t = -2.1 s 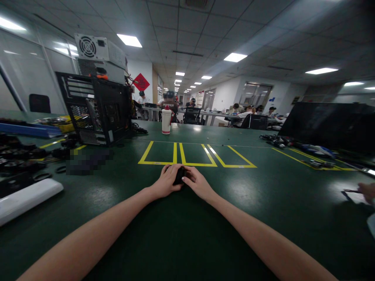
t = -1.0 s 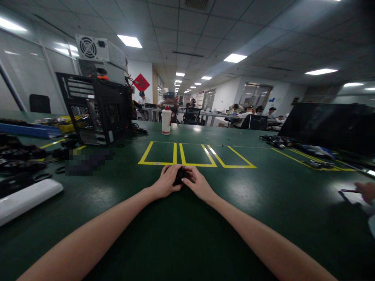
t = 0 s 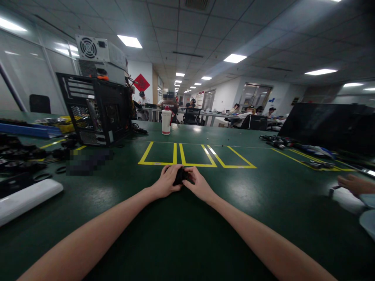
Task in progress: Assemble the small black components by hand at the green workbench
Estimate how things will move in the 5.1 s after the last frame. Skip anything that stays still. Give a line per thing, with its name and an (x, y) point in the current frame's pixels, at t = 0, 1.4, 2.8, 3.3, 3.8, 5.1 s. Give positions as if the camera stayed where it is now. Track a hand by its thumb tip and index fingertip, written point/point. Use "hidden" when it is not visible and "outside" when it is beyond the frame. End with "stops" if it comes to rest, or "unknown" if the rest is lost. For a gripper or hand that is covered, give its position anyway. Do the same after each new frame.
rounded black plastic component: (179, 176) (170, 173) hidden hidden (111, 195) (178, 179)
small black plastic component: (188, 177) (189, 180) (199, 179) hidden hidden (186, 176)
left hand: (180, 186)/(184, 168) (174, 179)/(173, 166) unknown
right hand: (185, 182)/(184, 171) (187, 185)/(187, 174) (193, 179)/(192, 178) (197, 178)/(200, 169) (180, 181)/(181, 168) (184, 179)/(182, 171)

